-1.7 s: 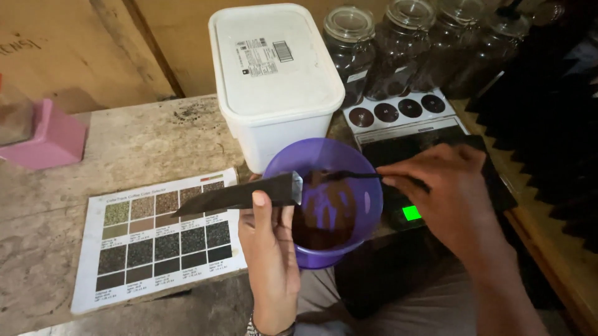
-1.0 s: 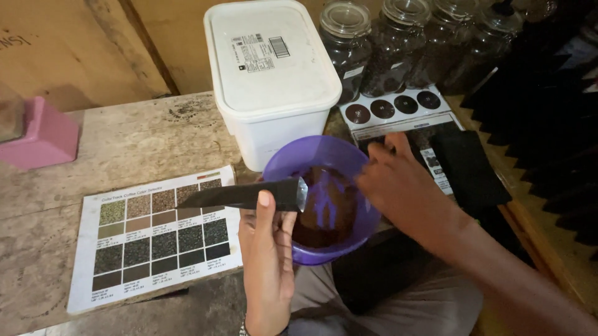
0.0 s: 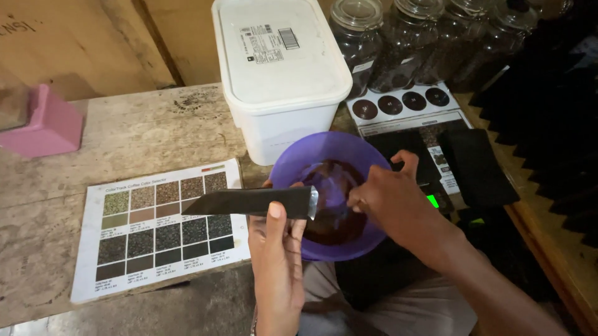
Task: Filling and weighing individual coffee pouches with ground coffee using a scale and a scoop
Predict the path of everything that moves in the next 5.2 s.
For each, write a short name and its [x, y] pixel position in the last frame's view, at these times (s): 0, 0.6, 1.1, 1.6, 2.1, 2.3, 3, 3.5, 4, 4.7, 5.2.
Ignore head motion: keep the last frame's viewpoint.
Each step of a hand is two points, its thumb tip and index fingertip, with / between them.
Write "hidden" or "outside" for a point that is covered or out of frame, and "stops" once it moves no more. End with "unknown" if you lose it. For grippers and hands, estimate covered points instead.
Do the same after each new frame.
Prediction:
black coffee pouch: [254, 203] [256, 189] [250, 178] [295, 187] [267, 185] [279, 188] [353, 188] [364, 156] [360, 162] [351, 172] [353, 170]
metal spoon: [338, 191] [337, 207] [365, 187] [354, 187] [361, 167] [364, 169] hidden hidden [329, 203] stops
left hand: [274, 206]/[271, 184] [275, 190]/[275, 174] [283, 175]/[274, 162] [315, 186]/[305, 167] [265, 187]/[289, 168] [270, 195]/[303, 169] [312, 171]/[378, 179] [338, 176]/[366, 178] [337, 197]/[328, 205] [336, 170]/[334, 167] [328, 160]/[326, 152]
right hand: [365, 197]/[361, 215] [356, 203]/[349, 207] [397, 188]/[391, 180] [363, 193]/[360, 178] [402, 179]/[405, 171] [401, 181]/[402, 174] [391, 201]/[393, 191] [420, 160]/[427, 151] [400, 155]/[406, 149] [387, 163]/[386, 161] [396, 159]/[398, 155]

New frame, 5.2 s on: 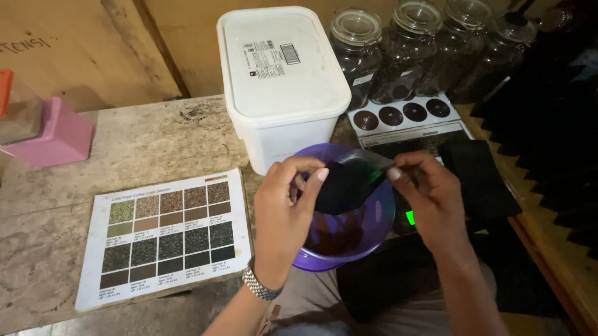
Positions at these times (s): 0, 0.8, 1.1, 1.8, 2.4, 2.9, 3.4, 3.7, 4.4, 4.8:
black coffee pouch: [349, 183] [360, 177] [370, 172] [457, 143] [432, 152] [435, 151] stops
left hand: [325, 173]/[322, 166] [321, 187]/[327, 176] [325, 190]/[322, 185] [330, 190]/[324, 184] [337, 189]/[331, 184] [346, 192]/[337, 185] [344, 192]/[342, 184] [343, 196]/[341, 185] stops
right hand: [392, 173]/[394, 168] [409, 165]/[411, 161] [420, 163]/[425, 158] [506, 139]/[515, 135] [471, 149]/[473, 143] [477, 158]/[480, 143] [482, 162]/[484, 149] [488, 159]/[493, 148] [483, 157]/[489, 145] [484, 154]/[483, 148]

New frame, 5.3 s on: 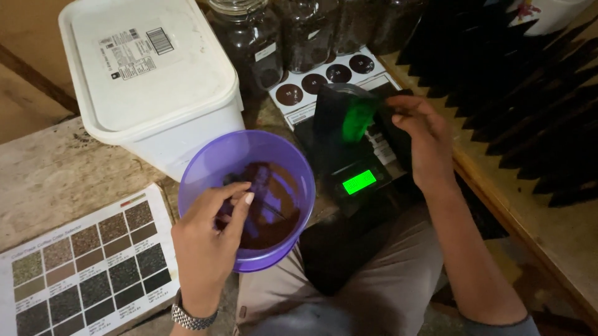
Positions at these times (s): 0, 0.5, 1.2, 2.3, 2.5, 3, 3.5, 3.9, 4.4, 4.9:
black coffee pouch: [348, 116] [345, 118] [335, 127] [131, 198] [132, 198] [136, 198] [139, 199] stops
metal spoon: [264, 203] [264, 203] [264, 203] [251, 193] [252, 193] [256, 174] [265, 171] [263, 175] [268, 182] [256, 208]
left hand: [248, 198]/[246, 187] [246, 197]/[237, 177] [226, 204]/[260, 202] [82, 217]/[124, 180] [86, 218]/[127, 179] [90, 212]/[128, 176] [98, 211]/[136, 176] [104, 213]/[139, 180] [107, 215]/[141, 182] [107, 217]/[140, 180]
right hand: [397, 118]/[387, 105] [378, 121]/[377, 114] [383, 121]/[386, 118] [262, 204]/[265, 202] [257, 209]/[255, 185] [260, 176]/[262, 170] [301, 175]/[294, 187] [295, 168]/[295, 180] [288, 180]/[292, 185] [260, 203]/[257, 207]

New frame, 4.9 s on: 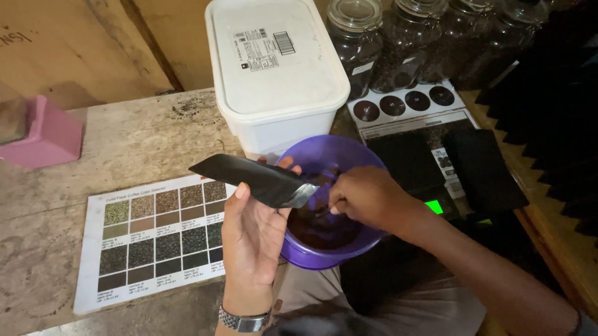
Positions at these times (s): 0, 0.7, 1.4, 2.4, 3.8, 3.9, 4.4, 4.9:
black coffee pouch: [256, 180] [239, 180] [282, 188] [336, 192] [337, 177] [345, 175] [452, 114] [442, 140]
metal spoon: [324, 210] [352, 190] [350, 188] hidden [372, 207] stops
left hand: [247, 186]/[264, 161] [253, 179]/[243, 159] [297, 189]/[277, 165] [314, 185]/[356, 172] [334, 206]/[270, 162] [338, 212]/[306, 156] [353, 217]/[334, 178] [352, 215]/[335, 181]
right hand: [337, 207]/[333, 210] [372, 190]/[367, 184] [360, 197]/[358, 183] [384, 197]/[386, 195] [381, 167]/[383, 161] [383, 165]/[385, 159] [516, 114]/[527, 109] [488, 129]/[492, 122]

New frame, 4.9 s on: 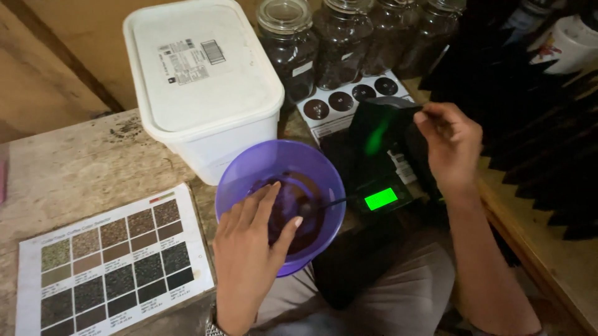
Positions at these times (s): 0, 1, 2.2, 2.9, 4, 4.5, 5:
black coffee pouch: [381, 131] [385, 133] [384, 134] [384, 134] [374, 125] [280, 193] [238, 191]
left hand: [297, 219]/[277, 186] [302, 219]/[282, 188] [302, 218]/[283, 187] [300, 218]/[287, 191] [300, 222]/[289, 196] [237, 221]/[304, 190] [194, 214]/[241, 155]
right hand: [418, 116]/[421, 109] [417, 129]/[419, 115] [415, 143]/[412, 135] [409, 150]/[407, 139] [422, 117]/[424, 115] [333, 172]/[337, 167] [312, 190]/[312, 169]

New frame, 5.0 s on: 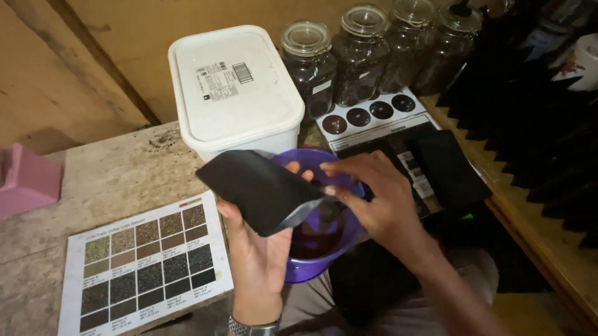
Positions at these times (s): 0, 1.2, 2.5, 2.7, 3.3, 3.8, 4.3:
black coffee pouch: [262, 190] [234, 189] [217, 200] [243, 198] [219, 198] [228, 196] [258, 198]
metal spoon: [329, 209] [341, 174] [330, 187] [314, 195] [320, 193] [335, 186] [322, 197]
left hand: [225, 205]/[265, 158] [238, 184]/[230, 166] [228, 193]/[207, 179] [252, 193]/[234, 179] [228, 192]/[214, 180] [239, 190]/[216, 175] [268, 196]/[249, 177]
right hand: [328, 193]/[328, 173] [355, 186]/[361, 168] [344, 197]/[357, 168] [320, 204]/[330, 184] [346, 195]/[353, 172] [356, 194]/[368, 169] [319, 202]/[319, 192]

